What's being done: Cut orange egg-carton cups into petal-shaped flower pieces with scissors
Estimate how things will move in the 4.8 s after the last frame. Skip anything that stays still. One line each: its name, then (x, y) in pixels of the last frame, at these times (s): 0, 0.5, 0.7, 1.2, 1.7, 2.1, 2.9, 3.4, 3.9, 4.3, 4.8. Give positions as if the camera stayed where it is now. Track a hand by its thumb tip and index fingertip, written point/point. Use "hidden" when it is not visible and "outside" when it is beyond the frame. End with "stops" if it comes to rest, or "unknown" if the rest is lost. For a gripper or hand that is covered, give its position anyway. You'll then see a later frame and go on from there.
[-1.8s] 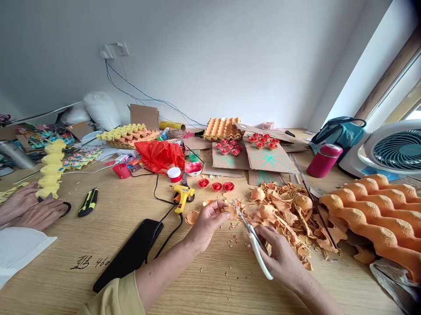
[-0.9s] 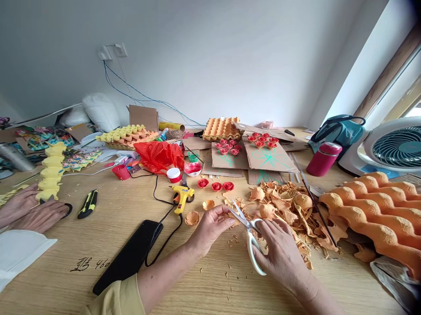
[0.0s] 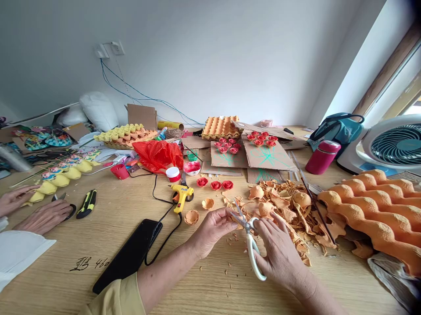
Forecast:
white-handled scissors: (250, 233) (251, 235) (252, 235) (252, 236) (252, 236) (252, 237) (253, 237) (252, 237) (253, 239) (258, 233) (263, 220)
orange egg-carton cup with petal slits: (232, 215) (233, 218) (234, 218) (234, 219) (233, 219) (233, 220) (233, 219) (233, 221) (233, 222) (235, 222) (233, 231)
left hand: (241, 224)/(242, 219) (242, 227)/(243, 221) (243, 226)/(243, 221) (246, 228)/(246, 226) (241, 225)/(244, 227) (237, 226)/(241, 226) (239, 224)/(240, 218) (236, 226)/(239, 223) (237, 227)/(237, 226) (237, 225)/(236, 224) (240, 241)/(242, 231)
right hand: (249, 244)/(252, 237) (249, 247)/(257, 246) (249, 247)/(257, 247) (251, 248)/(256, 243) (250, 248)/(255, 241) (249, 248)/(258, 247) (251, 244)/(261, 248) (249, 248)/(259, 248) (250, 250)/(262, 253) (254, 234)/(265, 245) (252, 238)/(253, 233)

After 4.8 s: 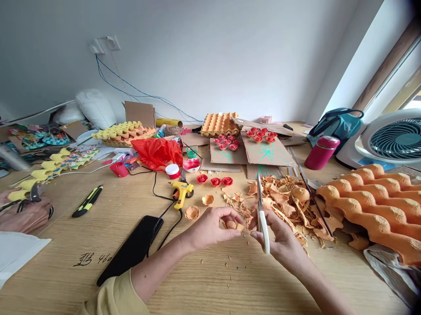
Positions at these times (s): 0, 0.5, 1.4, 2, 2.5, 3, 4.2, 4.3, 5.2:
white-handled scissors: (262, 215) (261, 216) (265, 216) (248, 231) (247, 231) (247, 231) (249, 235) stops
orange egg-carton cup with petal slits: (233, 226) (238, 230) (239, 219) (225, 203) (225, 205) stops
left hand: (240, 235)/(242, 226) (249, 251)/(248, 218) (248, 231)/(242, 210) (230, 211)/(225, 193) (233, 212)/(226, 197) (236, 215)/(227, 203) (239, 219)/(231, 205) (239, 218)/(231, 205) (239, 218)/(232, 201)
right hand: (251, 232)/(253, 227) (249, 232)/(252, 226) (249, 234)/(253, 227) (243, 241)/(247, 244) (242, 242)/(246, 245) (244, 243)/(247, 243) (245, 249)/(247, 247) (245, 247)/(247, 246) (249, 243)/(250, 246)

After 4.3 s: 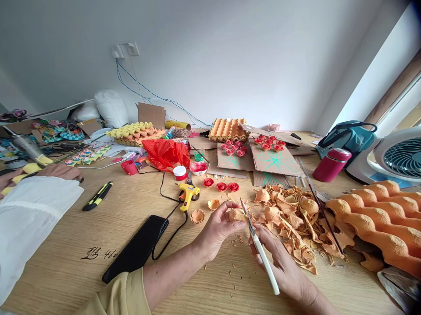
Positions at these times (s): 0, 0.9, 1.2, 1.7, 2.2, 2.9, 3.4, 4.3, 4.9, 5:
white-handled scissors: (257, 242) (259, 242) (259, 242) (257, 243) (257, 242) (259, 234) outside (253, 248) (256, 240) (256, 239)
orange egg-carton cup with petal slits: (236, 215) (235, 212) (234, 211) (234, 210) (234, 211) (219, 195) (202, 204) (210, 199) stops
left hand: (248, 224)/(239, 210) (249, 224)/(241, 206) (247, 224)/(241, 204) (244, 225)/(240, 201) (243, 226)/(241, 202) (222, 190)/(222, 188) (200, 195)/(200, 193) (208, 203)/(212, 197) (215, 203)/(218, 204) (216, 204)/(218, 206)
right hand: (253, 255)/(254, 254) (256, 251)/(257, 254) (255, 250)/(257, 255) (254, 251)/(257, 258) (254, 251)/(257, 258) (258, 238)/(268, 250) outside (252, 251)/(258, 257) (257, 245)/(264, 254) (257, 246)/(264, 254)

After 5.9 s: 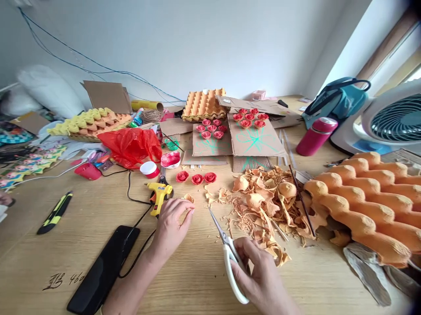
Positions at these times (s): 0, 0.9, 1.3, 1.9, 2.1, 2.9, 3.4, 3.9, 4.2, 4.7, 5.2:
white-handled scissors: (228, 248) (257, 242) (250, 231) (259, 225) (261, 227) (257, 229) (260, 228) (254, 253) (251, 252) (256, 257) (258, 277)
orange egg-carton cup with petal slits: (187, 199) (188, 204) (219, 221) (218, 226) (196, 206) stops
small orange egg-carton cup: (189, 202) (190, 204) (217, 221) (241, 239) (240, 240) (214, 224) (194, 226) stops
rough-edged orange egg-carton cup: (255, 200) (255, 200) (255, 200) (255, 200) (255, 200) (255, 200) (255, 200) (255, 200) (258, 199) (230, 198) (225, 227)
left hand: (191, 209)/(194, 211) (189, 210)/(194, 193) (222, 232)/(223, 213) (227, 239)/(227, 214) (200, 213)/(204, 201) (215, 234)/(219, 215) (194, 232)/(198, 217) (253, 208)/(255, 194) (260, 206)/(265, 194) (229, 210)/(230, 198) (217, 249)/(214, 233)
right hand: (228, 260)/(233, 264) (255, 254)/(245, 254) (239, 245)/(239, 237) (246, 241)/(242, 229) (245, 245)/(242, 231) (243, 248)/(240, 232) (245, 248)/(243, 234) (246, 267)/(244, 261) (242, 274)/(240, 260) (252, 273)/(246, 264) (252, 286)/(259, 297)

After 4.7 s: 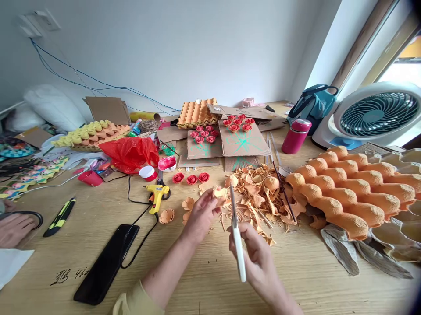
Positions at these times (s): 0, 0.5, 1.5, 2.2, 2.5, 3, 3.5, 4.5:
white-handled scissors: (237, 232) (241, 252) (227, 237) (229, 239) (227, 240) stops
rough-edged orange egg-carton cup: (220, 192) (209, 223) (193, 217) (203, 229) (201, 229) stops
left hand: (216, 198)/(217, 189) (205, 229)/(203, 218) (182, 218)/(188, 205) (194, 225)/(200, 216) (191, 225)/(198, 217) (189, 224)/(196, 217) (193, 226)/(199, 222) (187, 224)/(201, 221)
right hand: (232, 243)/(229, 239) (236, 259)/(243, 270) (222, 246)/(230, 250) (226, 250)/(227, 247) (223, 247)/(231, 250) (222, 247)/(230, 252) (221, 246)/(229, 252) (219, 244)/(228, 253)

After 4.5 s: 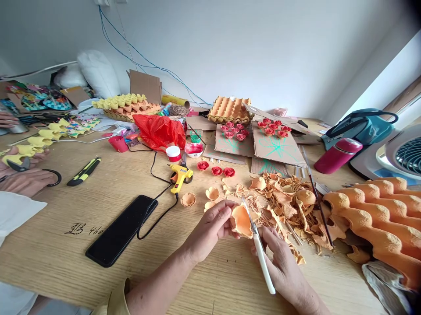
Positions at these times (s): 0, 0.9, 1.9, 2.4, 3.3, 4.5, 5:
left hand: (232, 209)/(240, 211) (245, 226)/(243, 211) (242, 218)/(241, 218) (235, 212)/(240, 214) (238, 214)/(241, 215) (245, 231)/(241, 207) (249, 238)/(246, 216)

